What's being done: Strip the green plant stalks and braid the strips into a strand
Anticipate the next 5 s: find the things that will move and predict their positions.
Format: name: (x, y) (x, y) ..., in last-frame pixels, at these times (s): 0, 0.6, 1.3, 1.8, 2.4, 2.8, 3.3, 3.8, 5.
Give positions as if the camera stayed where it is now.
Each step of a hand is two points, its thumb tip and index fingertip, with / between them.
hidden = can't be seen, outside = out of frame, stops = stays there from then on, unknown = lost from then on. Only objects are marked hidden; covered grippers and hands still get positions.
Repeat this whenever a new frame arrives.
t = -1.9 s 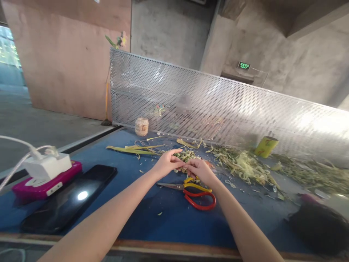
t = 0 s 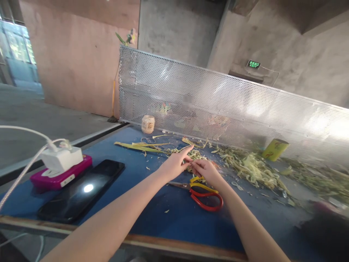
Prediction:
left hand: (189, 163)/(195, 145) (189, 163)/(196, 147) (190, 162)/(193, 142) (192, 161)/(191, 140) (193, 162)/(196, 143) (191, 162)/(193, 143) (188, 163)/(195, 146) (186, 161)/(198, 152) (193, 165)/(202, 164)
right hand: (190, 163)/(191, 170) (191, 161)/(191, 169) (190, 163)/(191, 169) (191, 163)/(189, 168) (192, 165)/(189, 166) (193, 166)/(189, 166) (190, 164)/(189, 170) (198, 159)/(196, 164) (168, 135)/(163, 138)

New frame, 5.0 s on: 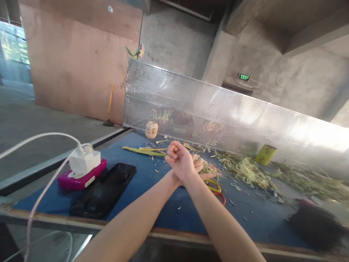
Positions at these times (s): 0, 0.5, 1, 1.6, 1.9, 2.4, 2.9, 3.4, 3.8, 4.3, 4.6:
small braided strand of green plant strips: hidden hidden hidden (195, 158) (193, 161) (195, 164) (200, 167) (212, 168) (221, 169) (189, 158) (186, 157)
left hand: (199, 166)/(206, 166) (200, 169)/(204, 164) (200, 170)/(207, 168) (189, 160)/(197, 147) (191, 161)/(195, 140) (194, 162)/(202, 145) (199, 168)/(201, 147) (216, 182)/(228, 168) (216, 174)/(225, 156) (189, 155)/(181, 145) (185, 155)/(180, 146)
right hand: (181, 139)/(177, 142) (193, 139)/(190, 135) (210, 134)/(206, 133) (202, 162)/(200, 159) (194, 164)/(192, 162) (196, 167)/(194, 168) (217, 154)/(216, 156) (215, 163)/(214, 164) (217, 159)/(216, 161) (208, 160)/(207, 161) (190, 161)/(190, 163)

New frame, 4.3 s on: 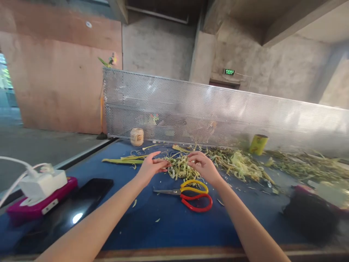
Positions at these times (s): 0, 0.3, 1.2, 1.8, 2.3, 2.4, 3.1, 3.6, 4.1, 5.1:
small braided strand of green plant strips: (170, 163) (165, 162) (166, 168) (170, 163) (170, 163) (170, 165) (171, 165) (171, 168) (172, 170) (174, 166)
left hand: (167, 160)/(161, 150) (164, 160)/(160, 151) (165, 164)/(164, 155) (165, 166)/(165, 145) (168, 166)/(169, 146) (168, 166)/(170, 147) (170, 168)/(166, 146) (171, 170)/(167, 145) (173, 171)/(167, 145) (173, 167)/(164, 144)
right hand: (187, 162)/(187, 163) (168, 166)/(169, 168) (170, 172)/(169, 173) (177, 160)/(175, 162) (176, 162)/(175, 164) (175, 163)/(174, 166) (171, 166)/(173, 171) (172, 166)/(173, 172) (172, 167)/(175, 174) (173, 164)/(172, 169)

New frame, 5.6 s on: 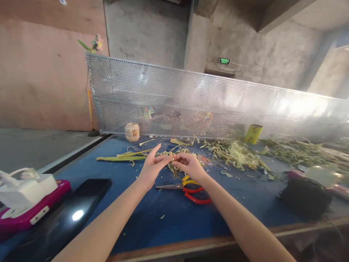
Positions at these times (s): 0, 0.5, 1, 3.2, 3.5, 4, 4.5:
small braided strand of green plant strips: (172, 159) (172, 160) (172, 161) (159, 152) (163, 153) (159, 155) (160, 155)
left hand: (172, 157)/(160, 144) (171, 157)/(155, 148) (173, 157)/(156, 146) (158, 151)/(156, 151) (162, 152)/(159, 147) (158, 153)/(155, 146) (159, 153)/(156, 148)
right hand: (172, 163)/(172, 162) (172, 165)/(172, 165) (173, 163)/(174, 164) (222, 172)/(216, 167) (293, 220)/(288, 209) (299, 235)/(294, 215) (286, 213)/(282, 198)

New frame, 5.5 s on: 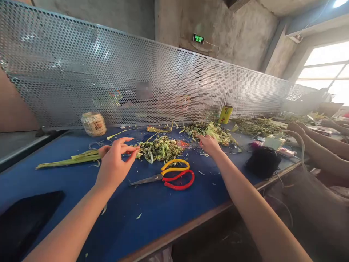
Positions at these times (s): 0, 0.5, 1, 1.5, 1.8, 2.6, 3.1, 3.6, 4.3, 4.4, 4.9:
right hand: (201, 143)/(197, 137) (200, 145)/(195, 139) (204, 143)/(200, 138) (210, 138)/(208, 133) (200, 146)/(196, 140) (207, 144)/(203, 141) (208, 143)/(203, 139) (204, 145)/(199, 144) (201, 136)/(201, 129) (200, 135)/(201, 128) (189, 143)/(189, 133)

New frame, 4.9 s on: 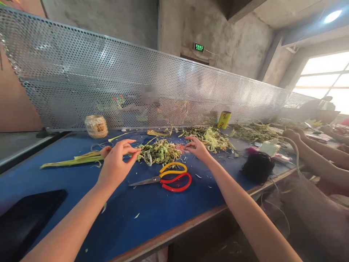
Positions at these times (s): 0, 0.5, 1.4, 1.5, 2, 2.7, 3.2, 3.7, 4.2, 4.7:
small braided strand of green plant strips: (140, 151) (147, 156) (153, 159) (153, 159) (156, 162) (156, 162) (152, 163) (150, 160) stops
left hand: (136, 151)/(134, 142) (145, 157)/(146, 154) (150, 162)/(153, 151) (149, 162)/(153, 151) (152, 167)/(157, 158) (151, 167)/(156, 153) (149, 164)/(153, 151) (147, 155)/(142, 143) (150, 158)/(145, 146) (147, 157)/(138, 141)
right hand: (187, 146)/(187, 137) (162, 146)/(162, 137) (155, 160)/(153, 147) (155, 160)/(153, 147) (157, 163)/(152, 150) (161, 159)/(156, 150) (155, 168)/(151, 164) (154, 162)/(153, 162) (155, 156)/(151, 154) (160, 151)/(158, 153)

